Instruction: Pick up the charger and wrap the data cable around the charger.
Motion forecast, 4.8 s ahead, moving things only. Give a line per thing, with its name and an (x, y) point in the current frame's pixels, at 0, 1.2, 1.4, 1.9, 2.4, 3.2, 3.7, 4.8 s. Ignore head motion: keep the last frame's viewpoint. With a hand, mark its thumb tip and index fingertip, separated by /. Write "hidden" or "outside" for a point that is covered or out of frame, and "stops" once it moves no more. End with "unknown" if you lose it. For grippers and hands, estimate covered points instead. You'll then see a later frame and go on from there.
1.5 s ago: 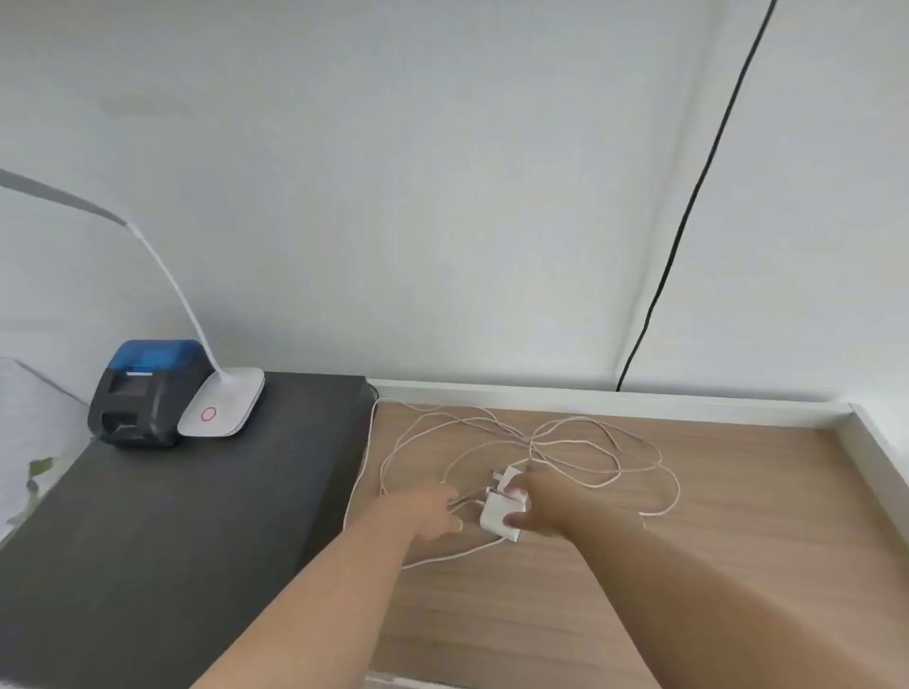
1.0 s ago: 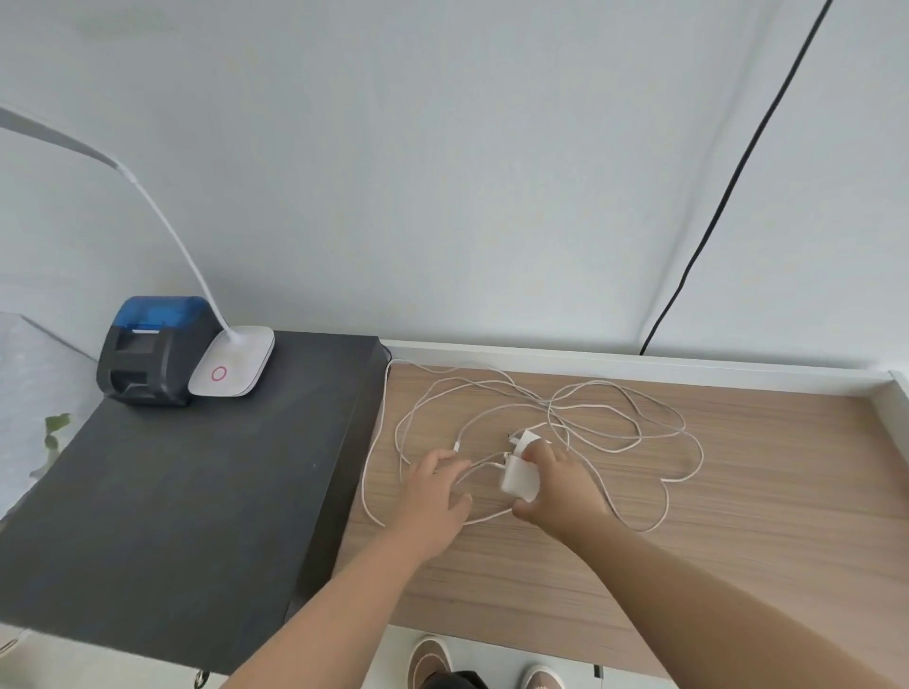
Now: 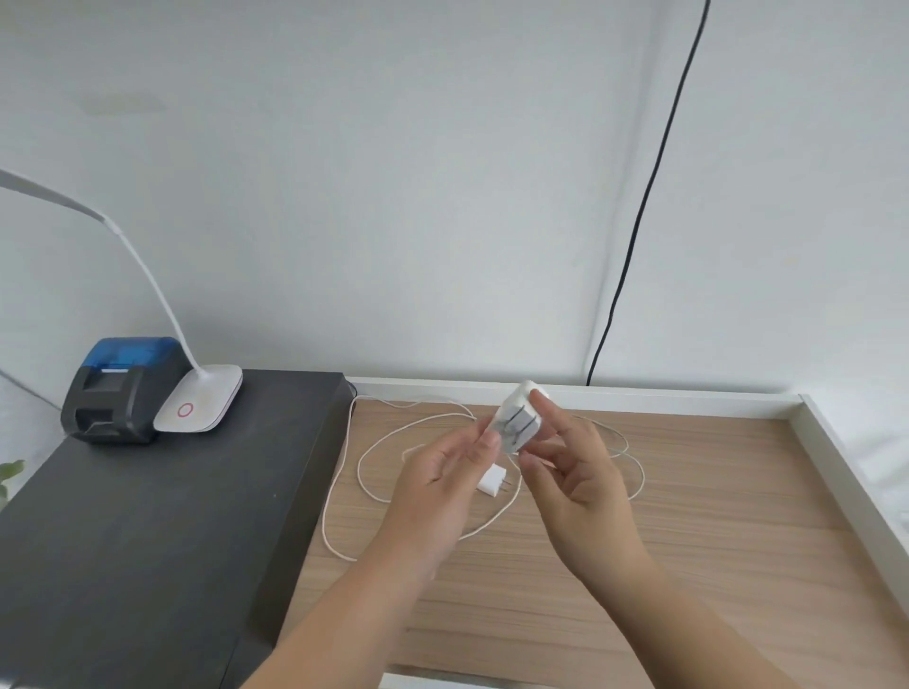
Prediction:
large white charger: (518, 416) (414, 476) (421, 471) (425, 472) (429, 500) (432, 487) (421, 468) (450, 526)
light gray data cable: (614, 448) (468, 451) (466, 442) (449, 526) (465, 467) (468, 472) (454, 500) (458, 494)
left hand: (498, 432)/(516, 417) (404, 469)/(435, 446) (412, 473)/(432, 444) (439, 472)/(400, 438) (430, 499)/(413, 452) (418, 499)/(423, 449) (416, 478)/(412, 443) (459, 542)/(440, 486)
right hand: (523, 458)/(527, 397) (459, 446)/(432, 440) (471, 449)/(451, 436) (451, 534)/(462, 542) (466, 461)/(470, 482) (468, 476)/(474, 500) (469, 512)/(477, 522) (457, 490)/(460, 484)

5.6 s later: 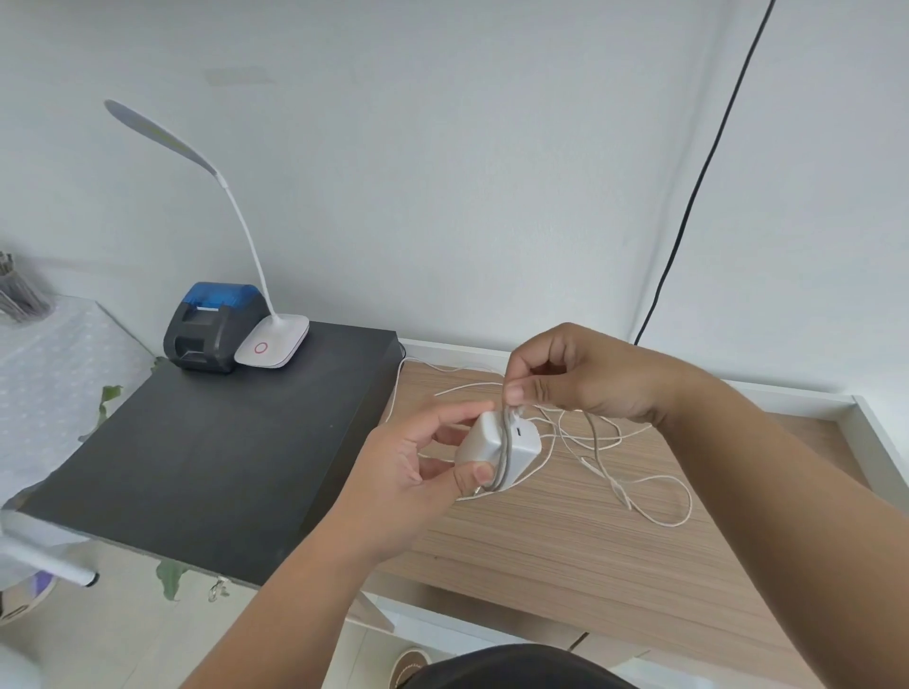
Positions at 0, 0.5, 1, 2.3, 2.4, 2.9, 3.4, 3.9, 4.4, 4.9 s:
large white charger: (498, 449) (453, 391) (447, 403) (470, 401) (470, 400) (463, 394) (478, 400) (474, 399) (483, 415) (483, 424)
light gray data cable: (507, 428) (455, 400) (458, 419) (468, 407) (468, 406) (468, 405) (482, 405) (497, 408) (514, 412) (501, 412)
left hand: (495, 465)/(497, 406) (456, 397)/(441, 356) (442, 401)/(427, 367) (464, 403)/(457, 362) (458, 401)/(460, 364) (455, 391)/(455, 358) (469, 397)/(470, 362) (494, 403)/(489, 363) (500, 426)/(493, 394) (485, 446)/(488, 403)
right hand: (501, 391)/(506, 410) (485, 422)/(490, 443) (478, 442)/(480, 447) (491, 420)/(491, 432) (495, 428)/(483, 432) (491, 433)/(489, 442) (497, 422)/(496, 431) (493, 427)/(510, 433) (524, 403)/(525, 404) (515, 370)/(512, 382)

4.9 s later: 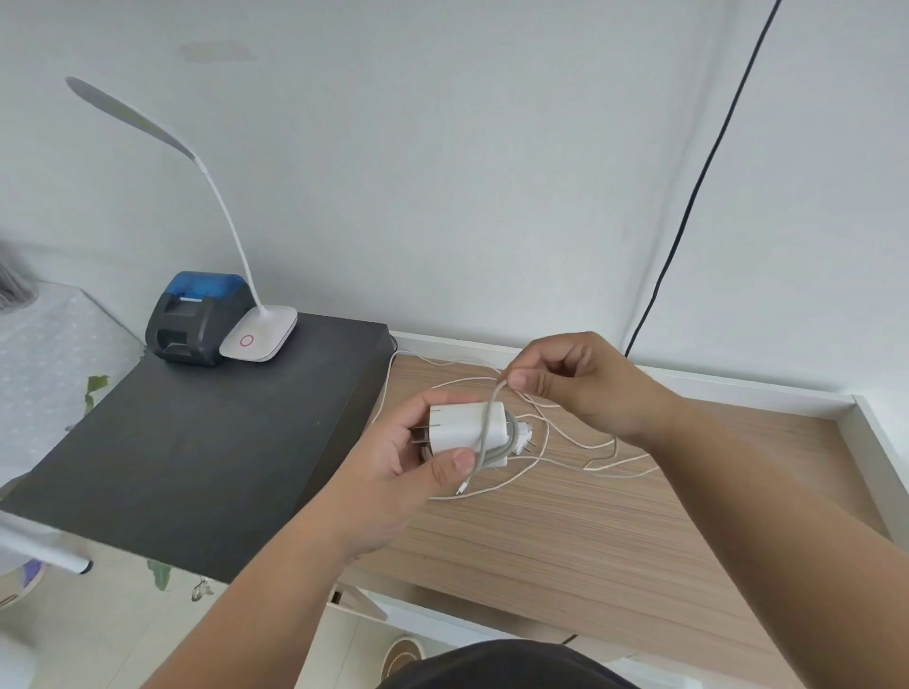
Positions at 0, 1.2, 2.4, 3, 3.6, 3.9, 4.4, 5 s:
large white charger: (469, 433) (488, 375) (471, 328) (507, 393) (472, 335) (487, 365) (515, 435) (464, 346)
light gray data cable: (489, 419) (516, 383) (485, 332) (524, 392) (484, 338) (504, 369) (522, 433) (472, 346)
left hand: (470, 458)/(475, 410) (493, 395)/(504, 355) (478, 336)/(475, 315) (509, 414)/(517, 370) (474, 340)/(476, 320) (494, 376)/(483, 359) (506, 457)/(529, 408) (458, 351)/(467, 336)
right hand: (503, 376)/(501, 387) (560, 342)/(567, 363) (514, 381)/(513, 414) (528, 346)/(536, 356) (497, 395)/(510, 442) (513, 389)/(525, 419) (513, 373)/(554, 380) (502, 404)/(508, 453)

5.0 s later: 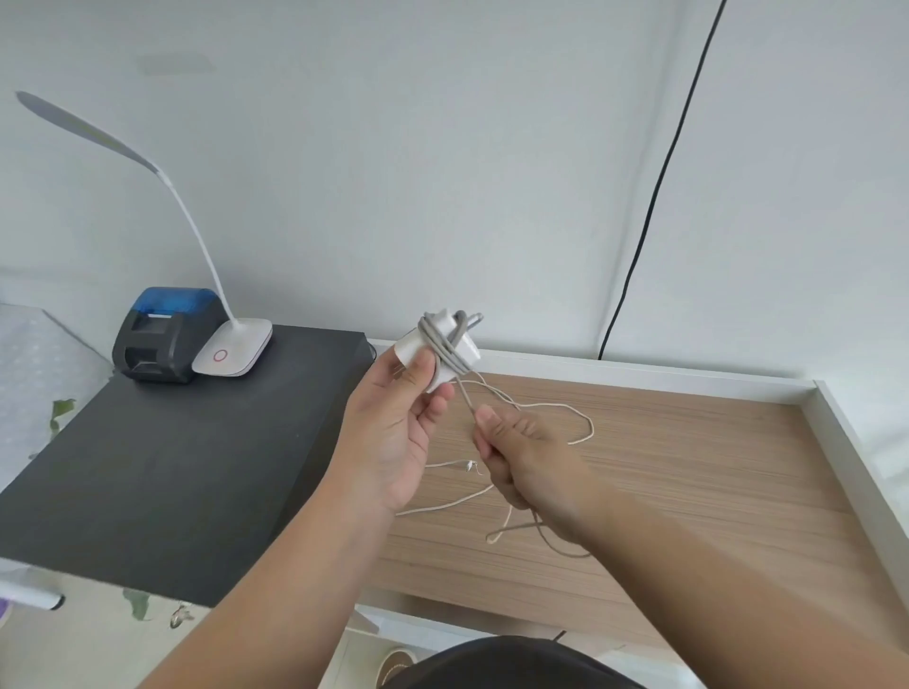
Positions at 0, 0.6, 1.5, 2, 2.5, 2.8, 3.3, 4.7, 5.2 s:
large white charger: (438, 349) (460, 415) (445, 366) (457, 399) (502, 431) (505, 409) (486, 393) (509, 457) (473, 413)
light gray data cable: (446, 349) (484, 413) (454, 368) (476, 400) (506, 435) (506, 415) (492, 397) (508, 457) (476, 414)
left hand: (431, 356)/(440, 340) (472, 433)/(479, 385) (448, 370)/(437, 354) (465, 418)/(461, 368) (491, 445)/(496, 393) (488, 423)/(495, 375) (478, 401)/(468, 372) (495, 474)/(498, 421) (462, 414)/(462, 397)
right hand: (478, 406)/(486, 454) (490, 395)/(499, 400) (470, 431)/(475, 475) (492, 409)/(491, 420) (503, 385)/(511, 418) (499, 437)/(520, 469) (487, 448)/(477, 476) (496, 450)/(507, 477) (468, 451)/(484, 494)

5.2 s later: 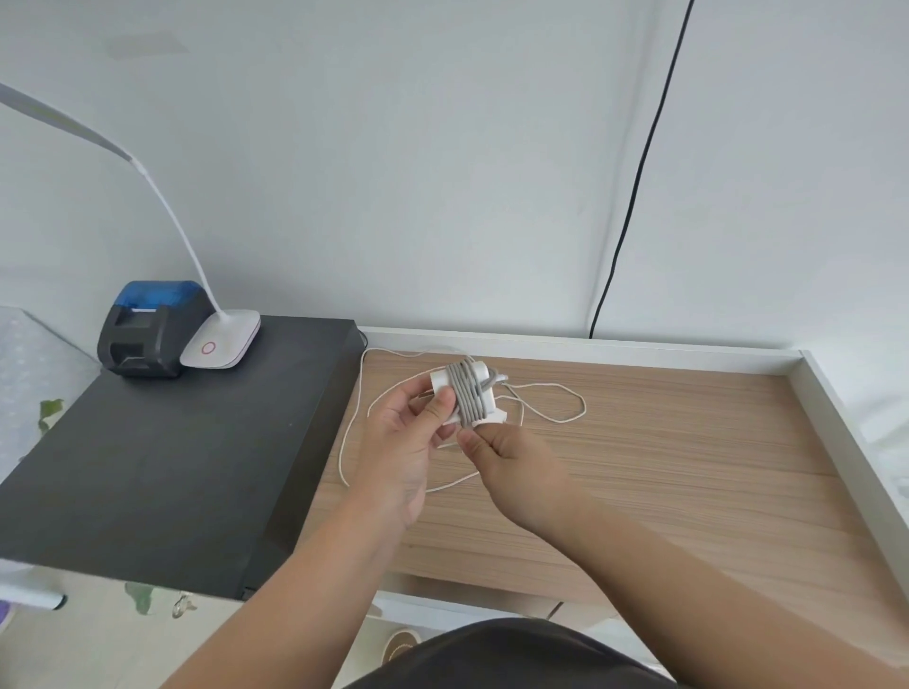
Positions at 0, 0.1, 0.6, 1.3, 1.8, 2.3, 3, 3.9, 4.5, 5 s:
large white charger: (464, 392) (459, 389) (449, 388) (456, 405) (468, 418) (459, 424) (446, 445) (448, 438) (454, 453) (434, 459)
light gray data cable: (467, 393) (462, 390) (457, 390) (476, 406) (482, 416) (459, 412) (445, 438) (447, 430) (455, 433) (430, 441)
left hand: (454, 393)/(453, 377) (445, 387)/(449, 377) (445, 397)/(431, 365) (465, 423)/(460, 379) (465, 411)/(469, 391) (480, 453)/(462, 387) (477, 482)/(455, 415) (479, 478)/(439, 403) (471, 467)/(456, 415) (468, 511)/(453, 419)
right hand: (461, 430)/(478, 471) (460, 427)/(488, 467) (472, 413)/(467, 427) (478, 398)/(480, 392) (492, 409)/(493, 399) (486, 414)/(480, 410) (482, 413)/(487, 401) (499, 392)/(486, 393) (478, 406)/(464, 410) (462, 418)/(450, 421)

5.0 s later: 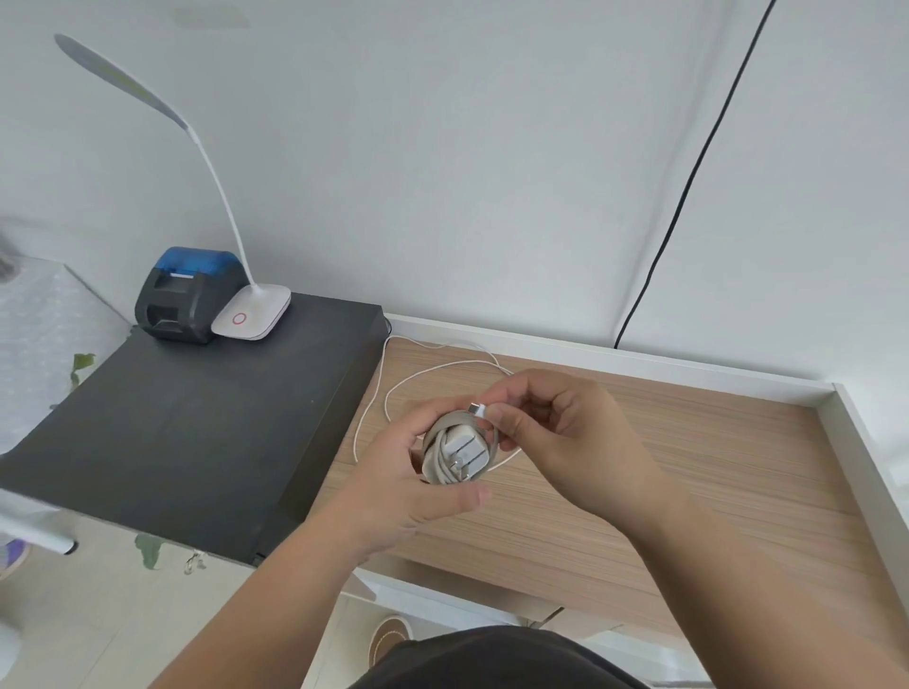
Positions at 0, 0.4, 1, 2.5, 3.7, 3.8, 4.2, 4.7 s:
large white charger: (459, 449) (450, 461) (439, 475) (436, 435) (448, 426) (448, 426) (455, 410) (453, 420)
light gray data cable: (457, 430) (439, 459) (434, 475) (436, 435) (448, 427) (448, 426) (455, 410) (452, 421)
left hand: (489, 503)/(480, 411) (469, 489)/(469, 439) (478, 515)/(467, 458) (481, 463)/(452, 394) (442, 414)/(462, 387) (440, 416)/(461, 386) (450, 398)/(464, 369) (440, 428)/(447, 395)
right hand: (492, 411)/(481, 413) (481, 431)/(469, 433) (460, 460)/(463, 457) (467, 438)/(468, 427) (467, 433)/(467, 413) (471, 426)/(466, 412) (477, 408)/(471, 398) (474, 406)/(464, 395)

